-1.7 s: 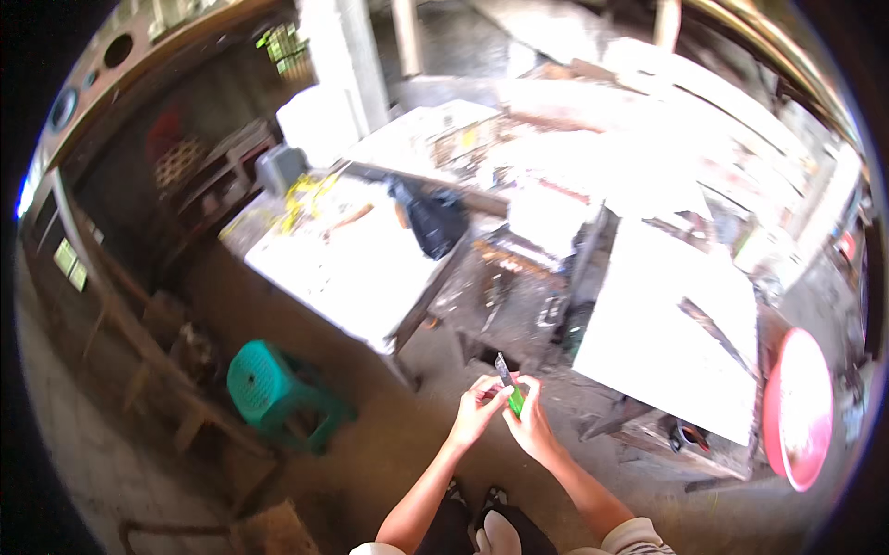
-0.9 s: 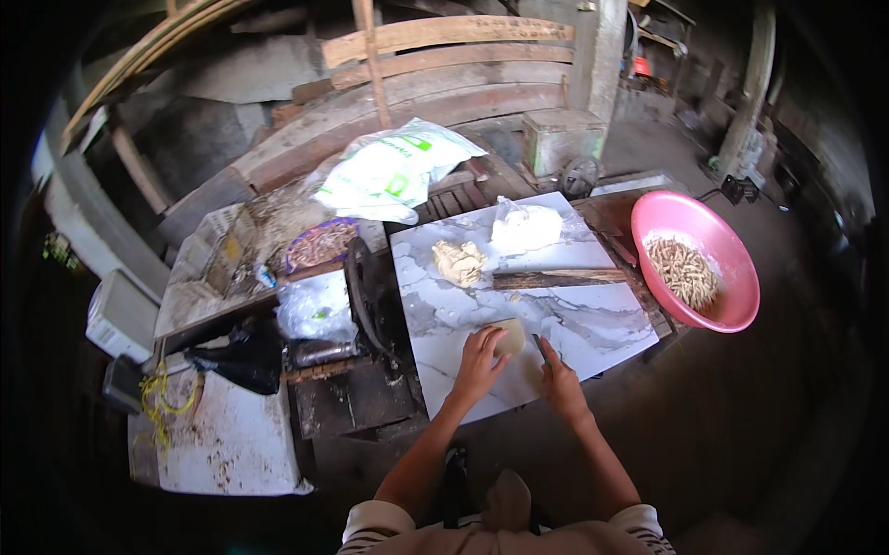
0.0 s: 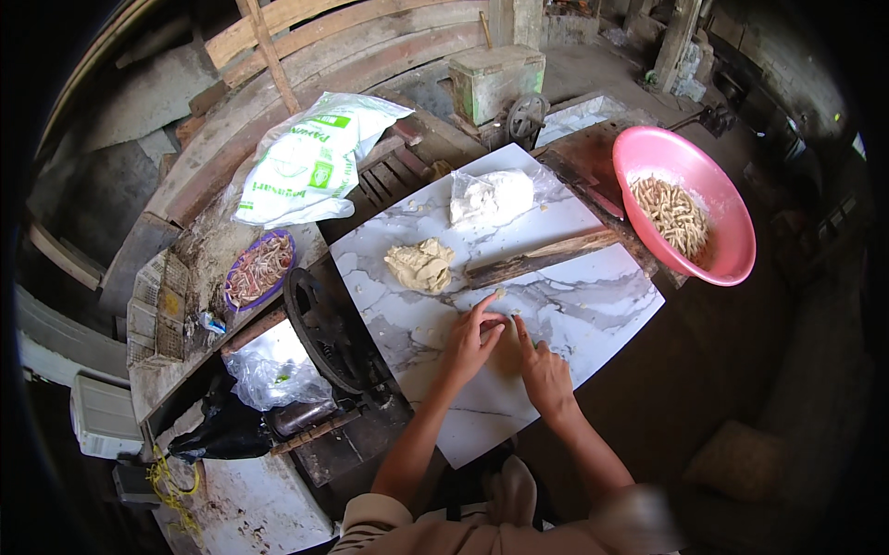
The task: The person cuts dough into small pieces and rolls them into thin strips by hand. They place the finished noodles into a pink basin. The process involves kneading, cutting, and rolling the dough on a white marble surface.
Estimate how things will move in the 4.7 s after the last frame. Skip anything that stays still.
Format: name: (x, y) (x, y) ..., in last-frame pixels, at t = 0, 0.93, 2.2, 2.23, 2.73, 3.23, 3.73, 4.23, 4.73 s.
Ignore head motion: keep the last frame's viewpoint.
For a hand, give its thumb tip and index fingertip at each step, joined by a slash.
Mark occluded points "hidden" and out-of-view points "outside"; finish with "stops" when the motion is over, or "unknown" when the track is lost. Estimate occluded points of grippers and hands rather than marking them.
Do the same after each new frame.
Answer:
green utility knife: (525, 340) (535, 366) (585, 321) (585, 321) (585, 321) (585, 321) (535, 325) (499, 366) (495, 367)
flat dough sheet: (495, 330) (502, 338) (501, 350) stops
thin dough trimming: hidden hidden (485, 303) (477, 296) (414, 272) hidden hidden hidden hidden
left hand: (501, 326)/(494, 296) (503, 335)/(500, 301) (485, 305)/(477, 297) (476, 300)/(467, 293) (419, 271)/(392, 285) (430, 306)/(414, 304) (479, 367)/(471, 340) (489, 373)/(474, 342) (490, 373)/(474, 342)
right hand: (534, 362)/(523, 316) (539, 388)/(531, 342) (491, 311)/(491, 294) (482, 303)/(481, 288) (421, 269)/(426, 242) (500, 284)/(501, 265) (547, 339)/(543, 311) (509, 374)/(490, 333) (505, 375)/(490, 333)

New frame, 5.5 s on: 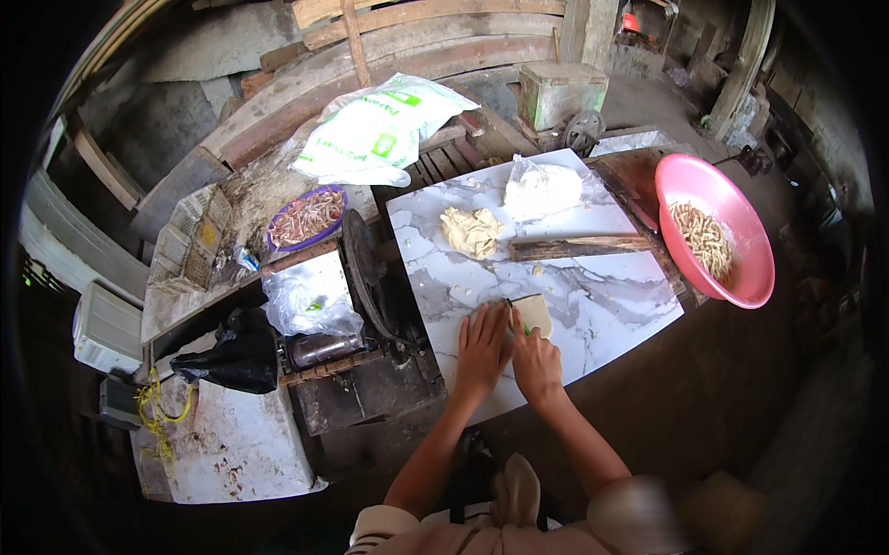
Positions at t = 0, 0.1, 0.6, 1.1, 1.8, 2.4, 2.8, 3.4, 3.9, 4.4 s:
green utility knife: (525, 329) (525, 330) (535, 357) (592, 313) (605, 304) (605, 304) (605, 304) (590, 298) (579, 305) (589, 320)
thin dough trimming: hidden hidden hidden hidden (501, 273) (468, 236) hidden hidden hidden hidden
left hand: (508, 347)/(505, 311) (507, 347)/(504, 311) (509, 343)/(503, 311) (516, 337)/(502, 316) (501, 277)/(487, 274) (471, 234)/(442, 234) (494, 282)/(471, 261) (529, 340)/(504, 295) (542, 362)/(509, 336) (542, 360)/(512, 341)
right hand: (518, 350)/(519, 307) (519, 352)/(519, 309) (532, 385)/(529, 338) (584, 337)/(588, 298) (508, 271)/(510, 263) (473, 235)/(489, 213) (523, 246)/(531, 231) (577, 315)/(581, 293) (570, 320)/(538, 307) (561, 324)/(526, 322)

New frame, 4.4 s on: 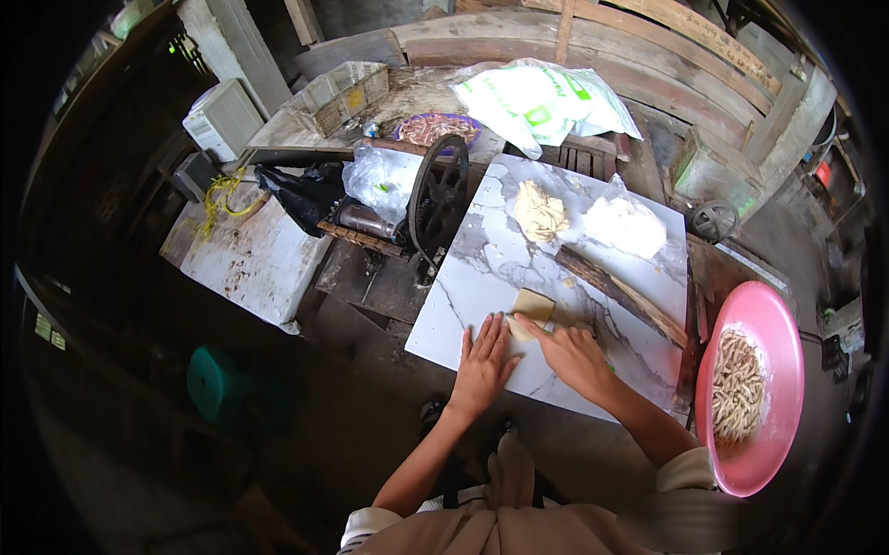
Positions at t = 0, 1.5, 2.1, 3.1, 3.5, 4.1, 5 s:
green utility knife: (550, 329) (599, 329) (618, 338) (618, 337) (611, 362) (563, 330) (542, 344)
small dough offcut: hidden (510, 330) (536, 263) hidden hidden hidden hidden
left hand: (516, 360)/(504, 322) (522, 335)/(504, 318) (530, 254)/(528, 248) (529, 324)/(550, 278) (536, 343)/(562, 296) (531, 325)/(553, 289) (526, 339)/(557, 290)
right hand: (552, 341)/(524, 313) (599, 338)/(594, 315) (545, 266)/(547, 259) (591, 334)/(603, 315) (589, 355)/(603, 339) (555, 357)/(575, 326) (529, 359)/(560, 323)

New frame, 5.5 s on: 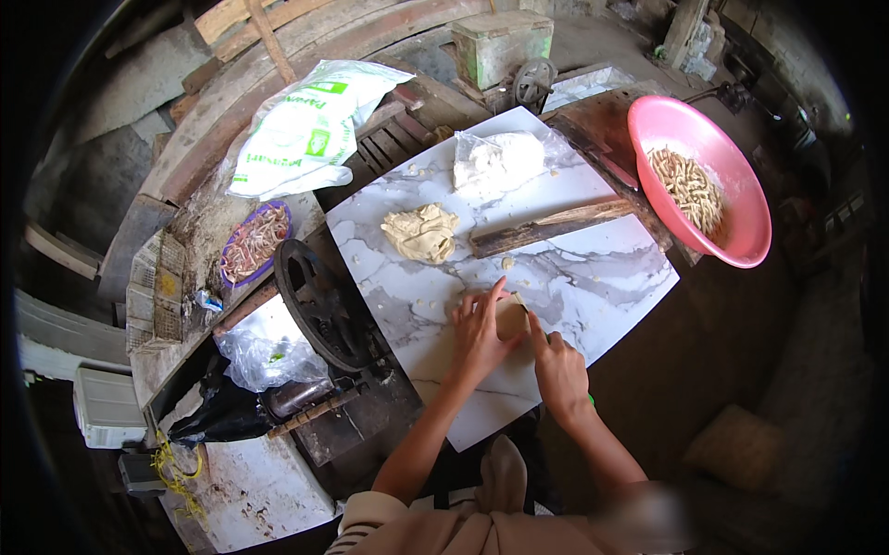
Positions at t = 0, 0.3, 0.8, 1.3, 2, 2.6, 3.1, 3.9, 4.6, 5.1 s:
green utility knife: (550, 347) (555, 357) (536, 324) (530, 326) (540, 343) (553, 357) (524, 324) (533, 341) (547, 358) (522, 329)
left hand: (521, 333)/(503, 278) (520, 332)/(503, 279) (514, 338)/(495, 282) (512, 340)/(494, 282) (519, 331)/(496, 280) (514, 335)/(492, 283) (506, 341)/(484, 287) (505, 343)/(485, 286) (510, 337)/(487, 285) (504, 342)/(481, 289)
right hand: (547, 360)/(538, 313) (558, 378)/(548, 334) (539, 346)/(530, 299) (534, 345)/(525, 298) (543, 364)/(533, 318) (556, 382)/(547, 337) (528, 346)/(522, 303) (534, 359)/(526, 315) (552, 384)/(543, 339) (527, 350)/(519, 306)

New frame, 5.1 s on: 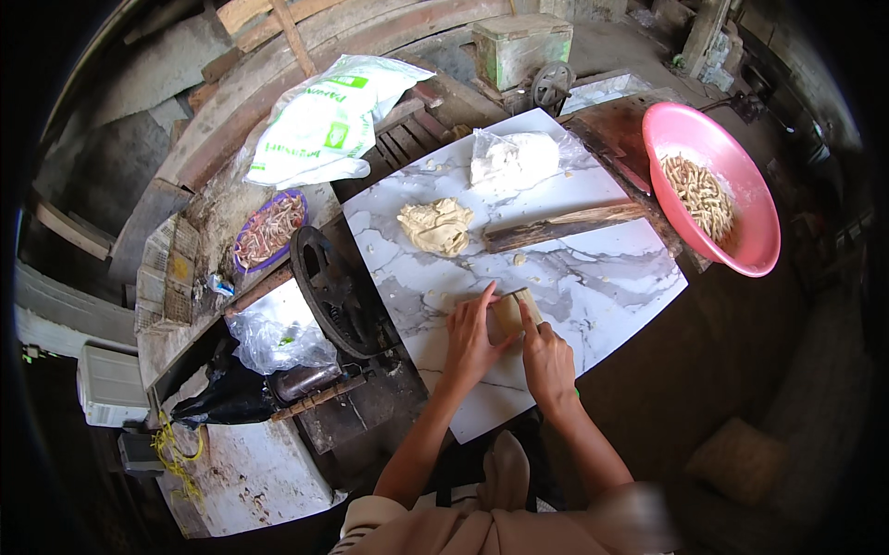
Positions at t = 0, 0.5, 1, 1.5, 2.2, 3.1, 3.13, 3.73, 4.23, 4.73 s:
green utility knife: (531, 325) (529, 328) (540, 344) (548, 350) (526, 326) (540, 357) (540, 357) (531, 324) (521, 322) (523, 328)
left hand: (513, 337)/(492, 283) (511, 336)/(491, 282) (511, 337)/(493, 282) (511, 336)/(489, 284) (502, 340)/(485, 285) (496, 339)/(483, 296) (495, 340)/(482, 299) (496, 347)/(492, 310) stops
right hand: (534, 347)/(528, 302) (533, 346)/(527, 303) (543, 366)/(535, 321) (551, 376)/(545, 330) (529, 347)/(525, 301) (547, 385)/(542, 340) (548, 387)/(543, 341) (536, 348)/(531, 303) (527, 348)/(522, 301) (526, 350)/(521, 305)

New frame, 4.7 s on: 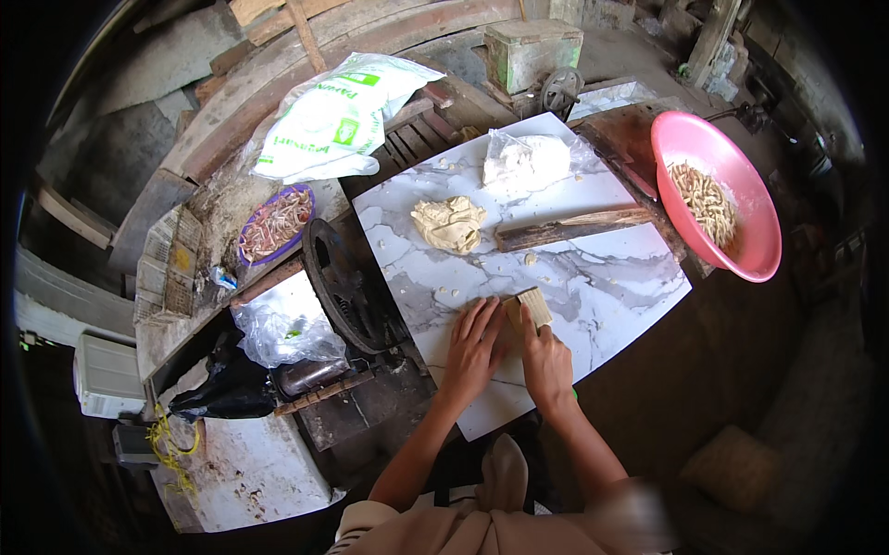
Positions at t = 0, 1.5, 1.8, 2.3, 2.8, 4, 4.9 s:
green utility knife: (531, 327) (528, 327) (525, 330) (536, 357) (531, 330) (532, 354) (611, 301)
left hand: (504, 346)/(502, 308) (503, 346)/(503, 308) (502, 347)/(502, 308) (505, 344)/(503, 307) (506, 343)/(502, 307) (504, 344)/(503, 306) (525, 308)/(511, 278)
right hand: (533, 349)/(529, 304) (531, 350)/(527, 303) (530, 350)/(526, 305) (543, 379)/(536, 335) (538, 359)/(533, 311) (537, 380)/(532, 333) (548, 294)/(539, 274)

